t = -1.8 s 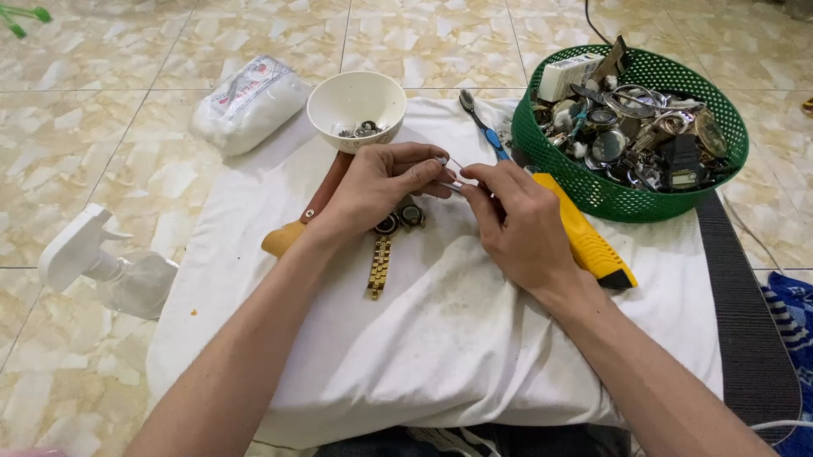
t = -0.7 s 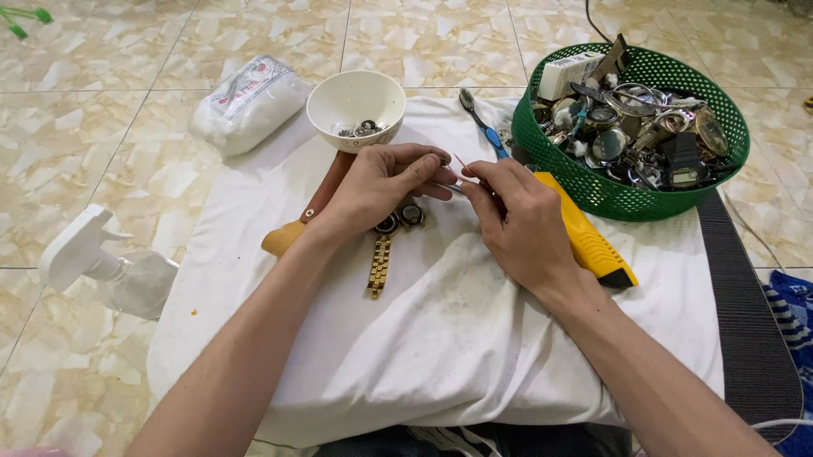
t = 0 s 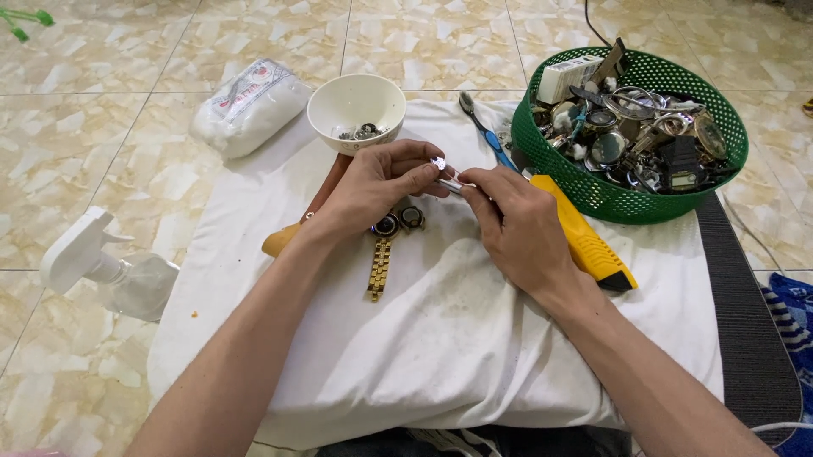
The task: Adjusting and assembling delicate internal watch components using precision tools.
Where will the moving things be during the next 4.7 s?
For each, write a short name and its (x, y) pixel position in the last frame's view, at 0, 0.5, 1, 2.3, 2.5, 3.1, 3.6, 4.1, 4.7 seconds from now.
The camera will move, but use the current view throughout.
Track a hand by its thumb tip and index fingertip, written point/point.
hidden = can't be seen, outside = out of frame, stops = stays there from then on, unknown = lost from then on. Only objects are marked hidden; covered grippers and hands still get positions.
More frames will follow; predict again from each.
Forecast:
left hand: (440, 172)/(446, 154) (436, 169)/(443, 154) (437, 169)/(445, 159) (440, 173)/(436, 156) (439, 176)/(434, 157) (440, 182)/(432, 163) stops

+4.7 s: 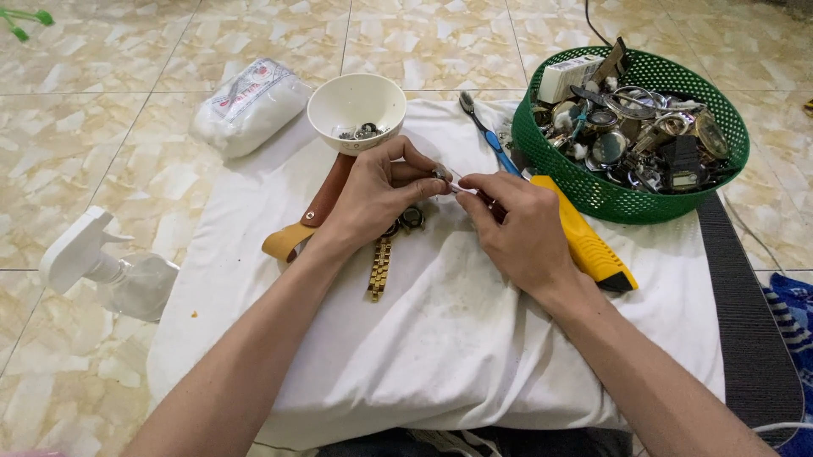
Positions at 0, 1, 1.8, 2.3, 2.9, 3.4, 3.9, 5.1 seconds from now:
left hand: (444, 186)/(435, 167) (445, 182)/(436, 165) (447, 180)/(437, 161) (446, 178)/(436, 162) (450, 173)/(437, 158) (446, 173)/(441, 155) (445, 173)/(446, 153) (448, 175)/(449, 156)

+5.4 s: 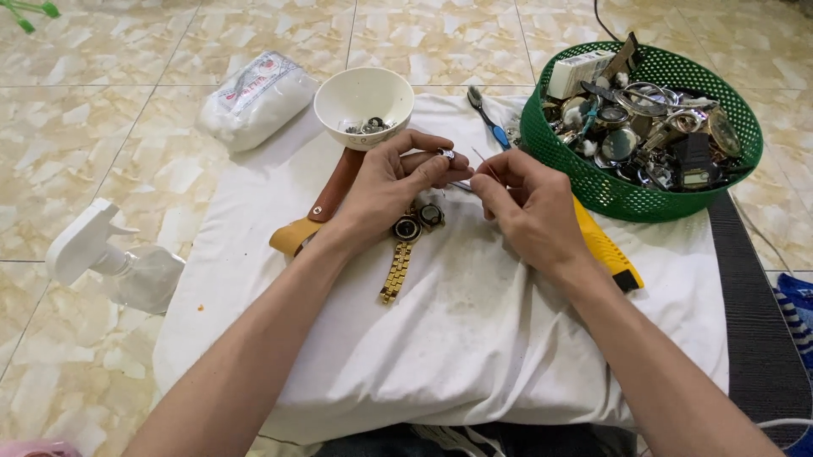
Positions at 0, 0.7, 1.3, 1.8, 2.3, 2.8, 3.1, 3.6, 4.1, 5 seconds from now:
red precision screwdriver: (489, 166) (476, 170) (477, 172) (477, 175) (477, 171) (479, 164) (477, 164) (477, 162) (477, 160) (472, 171)
left hand: (445, 160)/(449, 143) (444, 155)/(458, 144) (443, 157)/(458, 147) (442, 158)/(457, 147) (443, 152)/(461, 149) (440, 150)/(461, 154) (441, 149)/(464, 157) (443, 150)/(462, 154) stops
right hand: (476, 181)/(473, 184) (471, 179)/(469, 173) (472, 182)/(468, 175) (470, 182)/(466, 177) (470, 183)/(468, 180) (476, 172)/(472, 164) stops

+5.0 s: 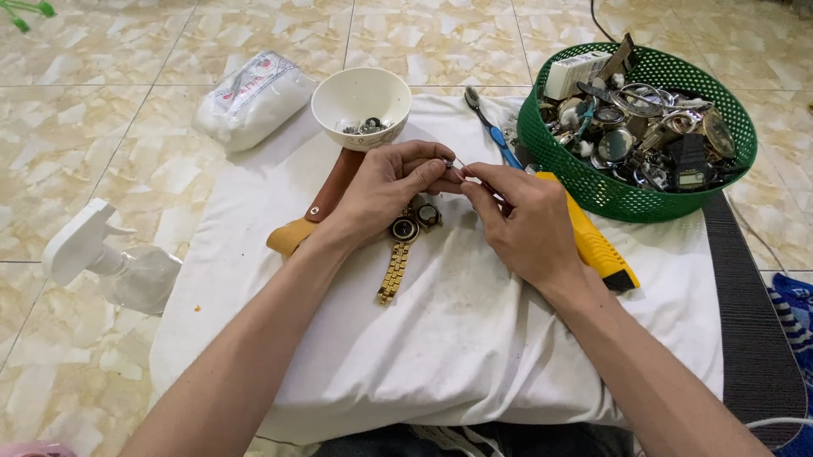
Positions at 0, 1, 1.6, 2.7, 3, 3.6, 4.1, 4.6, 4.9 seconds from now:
red precision screwdriver: (470, 171) (474, 176) (470, 184) (461, 181) (460, 181) (490, 160) (470, 164) stops
left hand: (444, 164)/(455, 154) (439, 170)/(454, 159) (436, 175)/(452, 165) (438, 171)/(453, 160) (436, 169)/(451, 165) (448, 175)/(452, 153) (454, 178)/(448, 151) stops
right hand: (469, 181)/(464, 168) (467, 188)/(461, 173) (467, 196)/(458, 190) (464, 189)/(455, 177) (464, 190)/(453, 177) (485, 169)/(479, 166) (481, 171)/(464, 184) stops

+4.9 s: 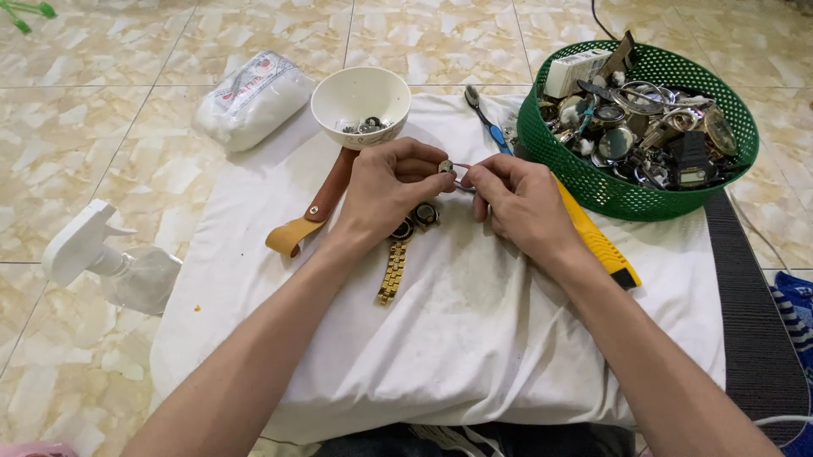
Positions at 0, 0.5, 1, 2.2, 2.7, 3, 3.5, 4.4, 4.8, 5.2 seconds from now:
small watch movement: (446, 168) (447, 170) (447, 170) (446, 160) (435, 154) (447, 166) (444, 162) (444, 165) stops
left hand: (452, 183)/(448, 159) (450, 186)/(450, 162) (452, 184)/(449, 163) (454, 171)/(450, 156) (441, 164)/(435, 150) (451, 179)/(452, 157) (447, 175)/(448, 155) (449, 178)/(448, 159) (446, 182)/(447, 161) (449, 185)/(450, 165)
right hand: (477, 173)/(464, 185) (474, 175)/(467, 189) (473, 174)/(465, 182) (476, 170)/(467, 180) (466, 182)/(463, 200) (481, 172)/(471, 166) (476, 181)/(469, 172) (473, 184)/(468, 176) stops

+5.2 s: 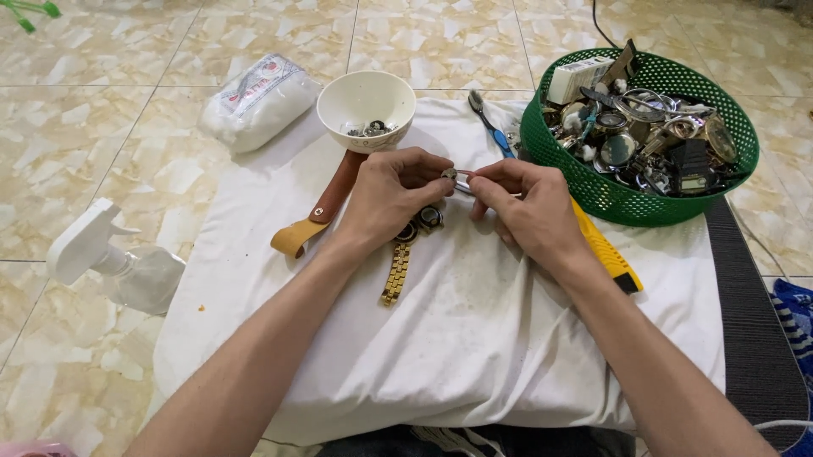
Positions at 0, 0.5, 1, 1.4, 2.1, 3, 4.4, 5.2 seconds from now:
right hand: (479, 188)/(471, 182) (476, 192)/(467, 185) (478, 193)/(469, 189) (472, 191)/(464, 187) (474, 191)/(468, 188) (474, 193)/(470, 190) (479, 191)/(467, 188) (478, 193)/(474, 201)

